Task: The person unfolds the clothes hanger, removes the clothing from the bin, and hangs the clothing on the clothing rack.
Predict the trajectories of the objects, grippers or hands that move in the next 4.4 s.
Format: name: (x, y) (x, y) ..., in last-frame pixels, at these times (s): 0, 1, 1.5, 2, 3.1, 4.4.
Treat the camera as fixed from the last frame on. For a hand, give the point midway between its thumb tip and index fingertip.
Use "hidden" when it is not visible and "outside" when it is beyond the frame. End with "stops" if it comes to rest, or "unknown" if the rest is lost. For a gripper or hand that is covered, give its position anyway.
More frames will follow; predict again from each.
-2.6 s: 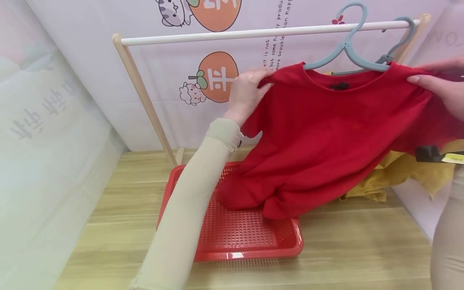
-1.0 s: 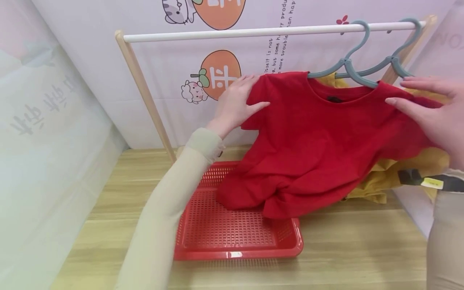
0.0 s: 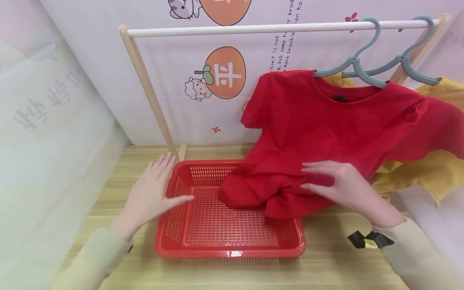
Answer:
left hand: (189, 176) (182, 224) (182, 225) unknown
right hand: (307, 181) (301, 203) (316, 190) (373, 174) (326, 186) unknown

